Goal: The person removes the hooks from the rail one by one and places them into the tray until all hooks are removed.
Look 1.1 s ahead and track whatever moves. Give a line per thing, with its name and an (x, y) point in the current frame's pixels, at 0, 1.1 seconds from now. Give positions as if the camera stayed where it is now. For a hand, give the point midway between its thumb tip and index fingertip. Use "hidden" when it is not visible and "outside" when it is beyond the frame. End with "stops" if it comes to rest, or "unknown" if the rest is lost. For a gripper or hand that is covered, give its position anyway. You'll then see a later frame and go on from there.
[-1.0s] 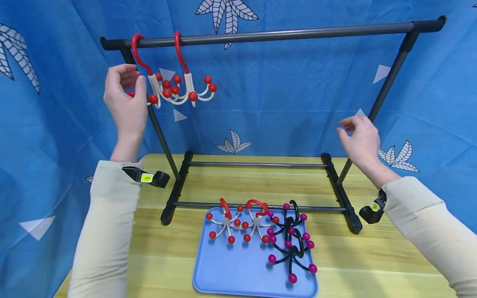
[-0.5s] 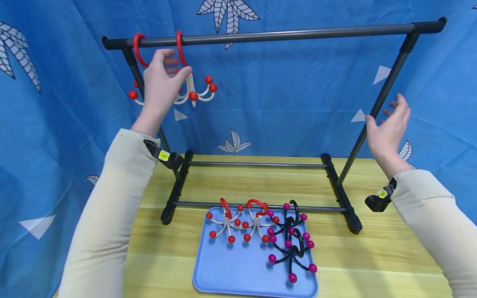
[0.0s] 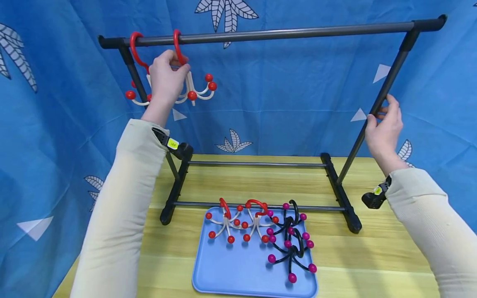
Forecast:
red and white multi-prong hook: (189, 81) (207, 88)
left hand: (191, 61) (209, 69)

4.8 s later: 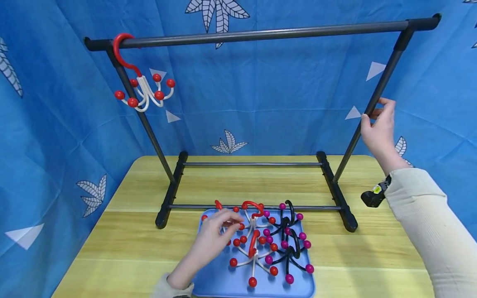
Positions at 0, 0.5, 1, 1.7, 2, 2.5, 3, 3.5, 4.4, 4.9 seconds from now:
red and white multi-prong hook: (142, 82) (142, 82) (142, 82) (141, 82) (140, 82) (142, 73) (152, 96) (162, 140) (188, 193) (194, 227)
left hand: (244, 222) (207, 167) (163, 110) (123, 54) (124, 53) (123, 38) (137, 66) (153, 116) (184, 181) (192, 213)

